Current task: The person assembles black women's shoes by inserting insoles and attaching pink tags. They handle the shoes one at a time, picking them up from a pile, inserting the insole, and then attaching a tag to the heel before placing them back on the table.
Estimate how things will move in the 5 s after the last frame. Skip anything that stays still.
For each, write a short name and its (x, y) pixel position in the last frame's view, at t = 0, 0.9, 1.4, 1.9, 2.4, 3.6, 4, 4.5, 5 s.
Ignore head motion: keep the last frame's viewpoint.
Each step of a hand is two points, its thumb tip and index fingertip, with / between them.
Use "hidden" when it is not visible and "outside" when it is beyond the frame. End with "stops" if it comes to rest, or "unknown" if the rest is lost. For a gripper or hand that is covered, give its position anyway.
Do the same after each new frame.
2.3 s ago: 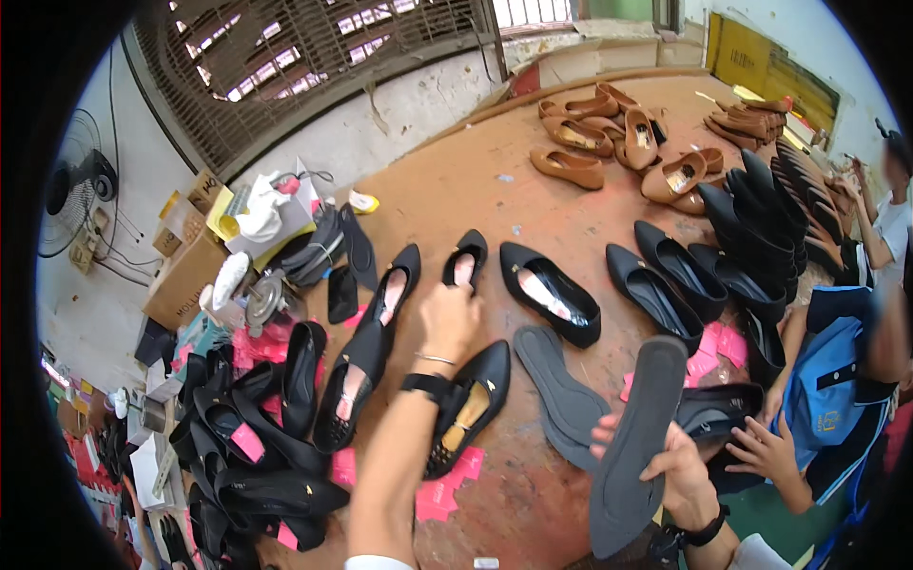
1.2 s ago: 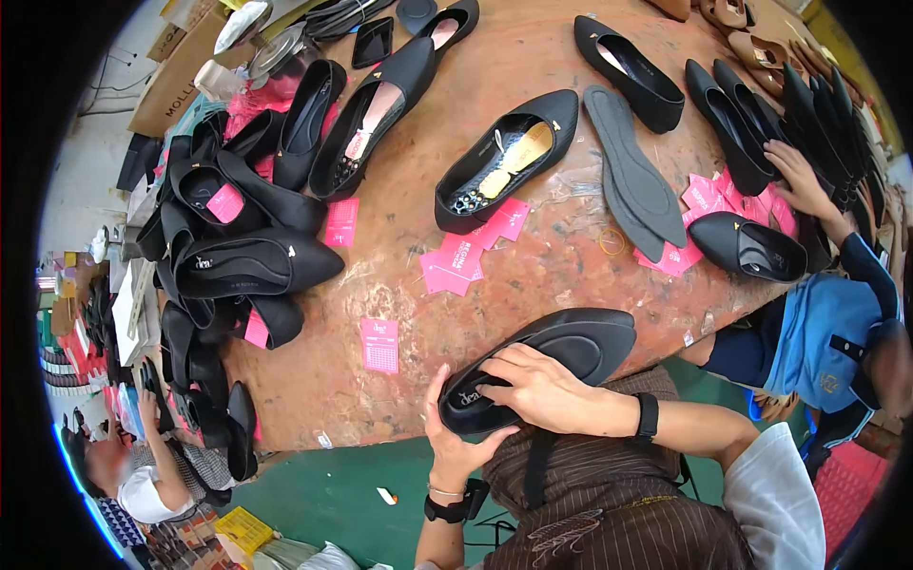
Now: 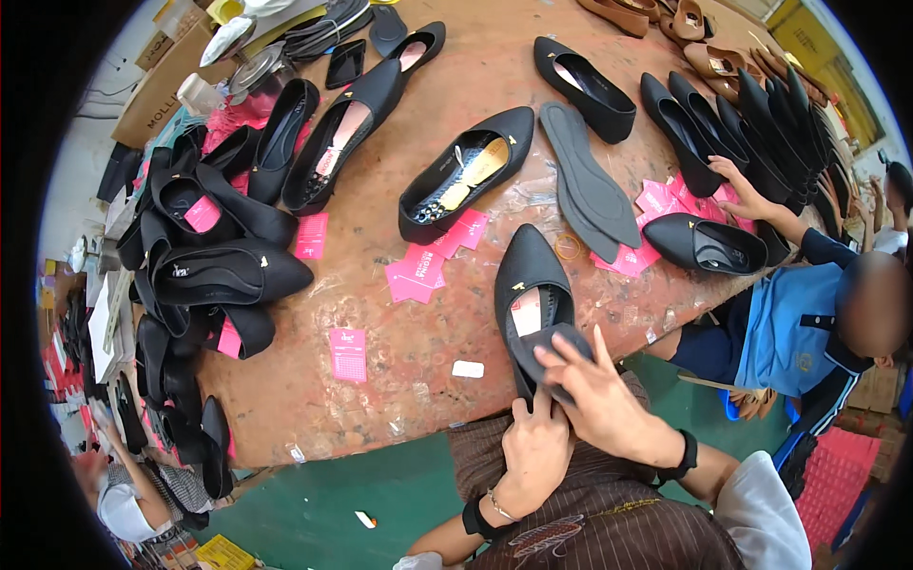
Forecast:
black pointed flat shoe: (532, 302) (518, 308) (514, 297) (356, 342) hidden hidden hidden hidden hidden
black pointed flat shoe: (340, 140) (340, 140) (340, 140) (340, 140) (346, 131) (486, 366) (500, 361) (508, 327) (510, 316)
dark grey insole: (592, 174) (592, 174) (592, 174) (578, 164) (564, 184) (518, 369) (516, 371) (522, 337) (519, 330)
left hand: (566, 428)/(555, 400) (555, 421)/(542, 401) (554, 415)/(542, 390) (359, 457)/(343, 437) (323, 209)/(301, 187) (488, 444)/(388, 408) (442, 423)/(421, 405) (527, 424)/(493, 403) (558, 422)/(539, 403)
right hand: (561, 392)/(551, 373) (521, 352)/(519, 306) (498, 317)/(502, 293) (569, 194)/(573, 172) (557, 185)/(575, 159) (465, 426)/(439, 407) (460, 438)/(439, 428) (518, 280)/(520, 258) (526, 361)/(503, 330)

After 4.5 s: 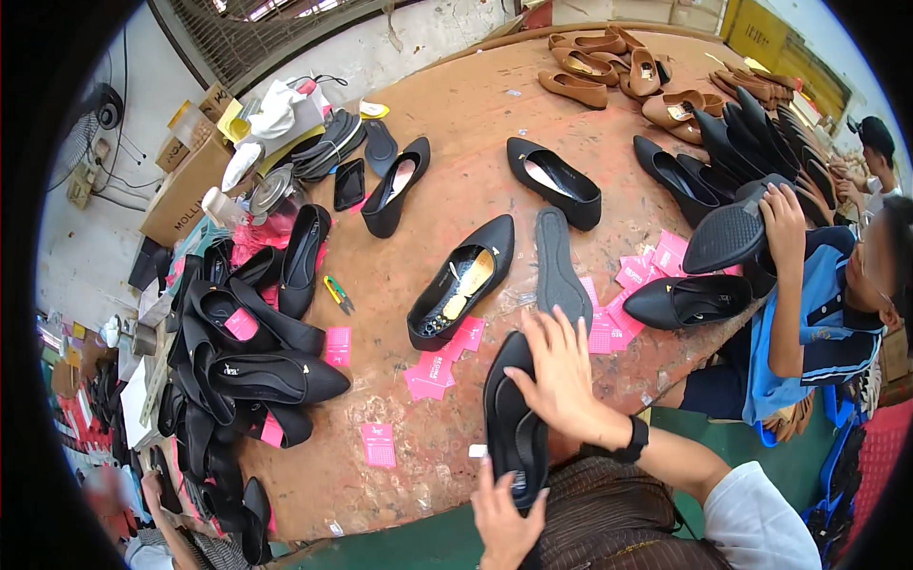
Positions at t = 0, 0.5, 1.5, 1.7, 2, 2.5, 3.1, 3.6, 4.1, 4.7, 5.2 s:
black pointed flat shoe: (511, 413) (515, 403) (506, 391) (509, 393) (484, 415) hidden hidden hidden hidden hidden hidden
black pointed flat shoe: (397, 185) (397, 185) (397, 185) (397, 185) (397, 185) (397, 185) (441, 288) (480, 445) (479, 443) (490, 437) (515, 423)
dark grey insole: (559, 271) (559, 271) (559, 271) (559, 271) (559, 271) (557, 275) (646, 274) (537, 434) (502, 445) (509, 436) (525, 428)
left hand: (542, 492)/(508, 477) (572, 488)/(552, 474) (569, 486)/(550, 468) (566, 487)/(549, 465) (492, 517)/(483, 501) (298, 287)/(274, 251) (414, 391)/(387, 385) (495, 505)/(412, 482) (504, 515)/(400, 498) (455, 497)/(439, 489) (567, 496)/(543, 471)
right hand: (515, 374)/(515, 355) (535, 439)/(512, 415) (505, 406)/(506, 389) (501, 409)/(508, 398) (527, 401)/(508, 393) (556, 304)/(576, 254) (660, 276)/(620, 259) (507, 480)/(491, 472) (480, 494)/(467, 489) (482, 496)/(471, 491) (506, 407)/(506, 377)

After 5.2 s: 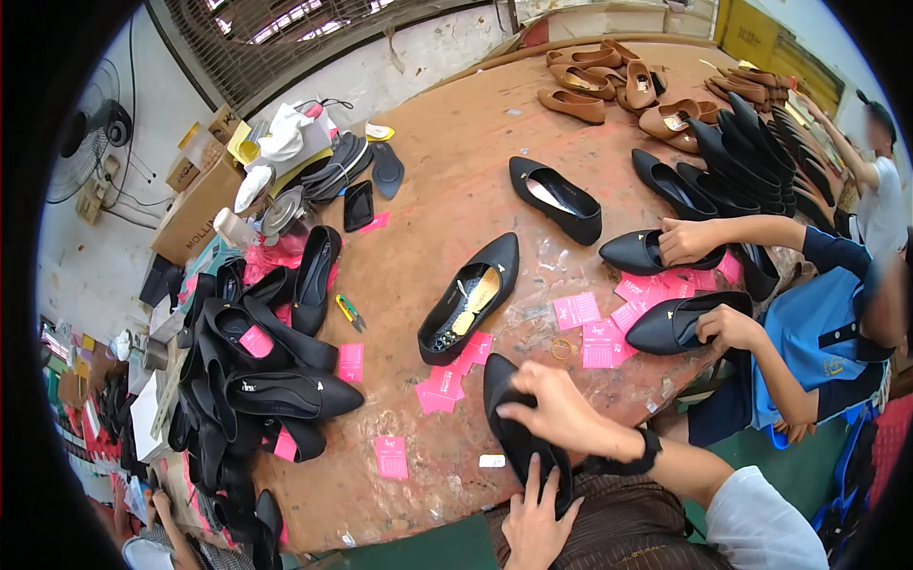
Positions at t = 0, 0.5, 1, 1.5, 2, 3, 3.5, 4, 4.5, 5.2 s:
black pointed flat shoe: (522, 432) (511, 413) (510, 409) (508, 398) (490, 404) hidden hidden hidden hidden hidden
black pointed flat shoe: (656, 251) (656, 251) (656, 251) (656, 251) (656, 251) (656, 251) (665, 261) (530, 380) (529, 379) (536, 397)
black pointed flat shoe: (688, 323) (688, 323) (688, 323) (688, 323) (688, 323) (688, 323) (680, 327) (492, 450) (485, 441) (499, 437)
pink paper tag: hidden hidden hidden hidden hidden hidden (600, 345) (600, 345) (600, 345) (594, 408)
left hand: (576, 503)/(551, 479) (578, 498)/(561, 474) (579, 495)/(560, 492) (560, 496)/(532, 488) (545, 488)/(517, 463) outside/(523, 562) unknown
right hand: (513, 417)/(512, 389) (522, 427)/(505, 409) (527, 441)/(520, 406) (483, 425)/(481, 397) (447, 399)/(447, 376) (677, 344)/(687, 288) (706, 300)/(710, 289) (521, 433)/(536, 437) (574, 273)/(585, 274) (546, 431)/(544, 424)

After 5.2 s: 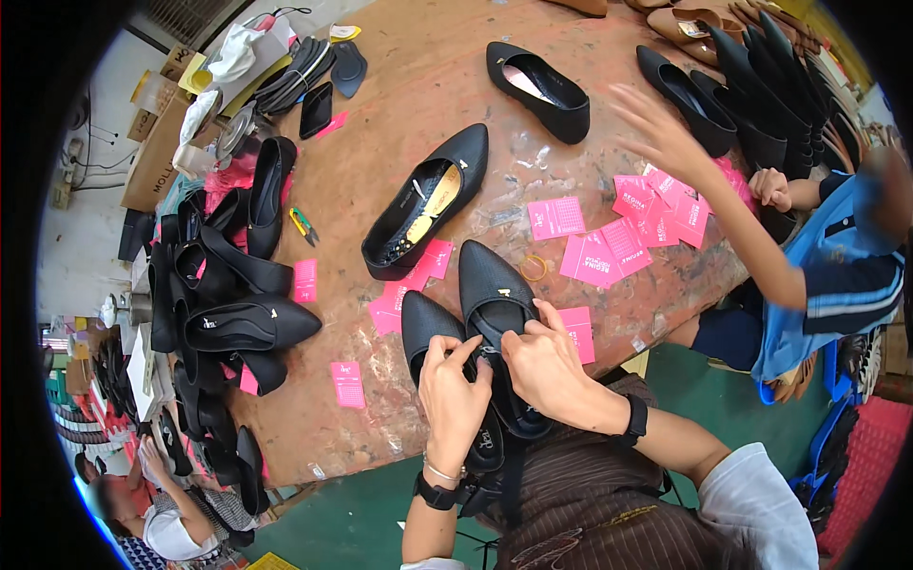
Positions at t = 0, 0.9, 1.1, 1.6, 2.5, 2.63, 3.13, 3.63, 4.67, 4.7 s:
black pointed flat shoe: (502, 321) (507, 330) (507, 330) (507, 330) (507, 330) (507, 330) (505, 328) (144, 317) (162, 303) (162, 303)
black pointed flat shoe: (439, 363) (439, 363) (439, 363) (439, 363) (439, 363) (439, 363) (439, 363) (439, 363) (438, 374) (436, 384)
pink paper tag: (575, 335) (544, 353) (537, 357) (516, 375) (519, 382) (519, 382) (517, 367) (389, 349) (170, 293) (170, 293)
pink paper tag: hidden hidden hidden hidden hidden hidden (442, 258) (442, 258) (467, 239) (461, 245)
left hand: (480, 361)/(474, 337) (477, 355)/(476, 354) (468, 348)/(475, 345) (474, 360)/(472, 341) (479, 367)/(468, 343) (479, 367)/(468, 341) (557, 424)/(535, 415) (154, 399)/(142, 378) (446, 416)/(427, 398) (455, 423)/(436, 406)
right hand: (516, 360)/(514, 350) (526, 368)/(520, 359) (532, 373)/(513, 366) (489, 357)/(492, 348) (488, 363)/(491, 355) (485, 366)/(491, 357) (559, 276)/(558, 270) (543, 276)/(544, 273) (400, 251)/(412, 246) (399, 253)/(411, 248)

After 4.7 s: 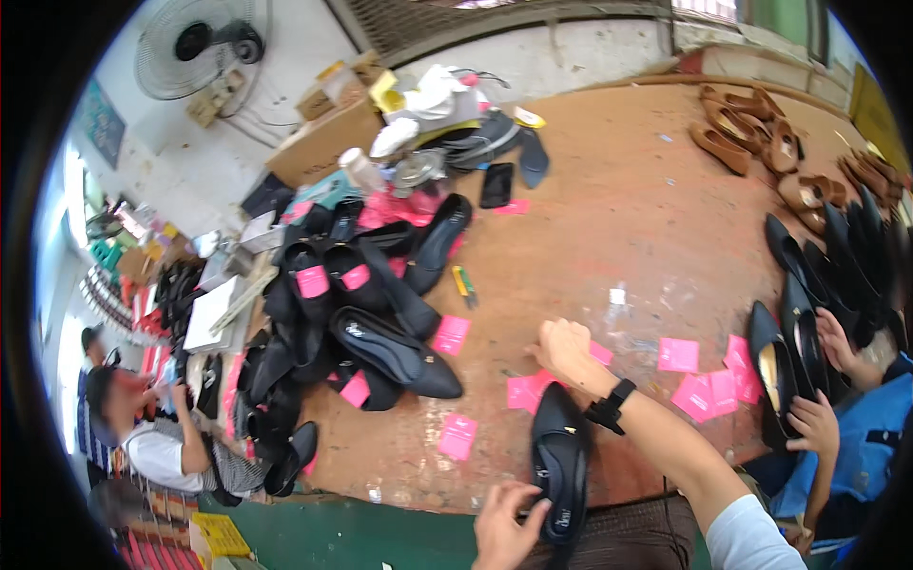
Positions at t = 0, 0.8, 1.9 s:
pink paper tag: (596, 355) (635, 468) hidden
left hand: (547, 496)/(538, 478) (539, 488)/(532, 464) (513, 455)/(512, 454)
right hand: (543, 343)/(553, 342) (570, 482)/(572, 480) (551, 485)/(548, 479)

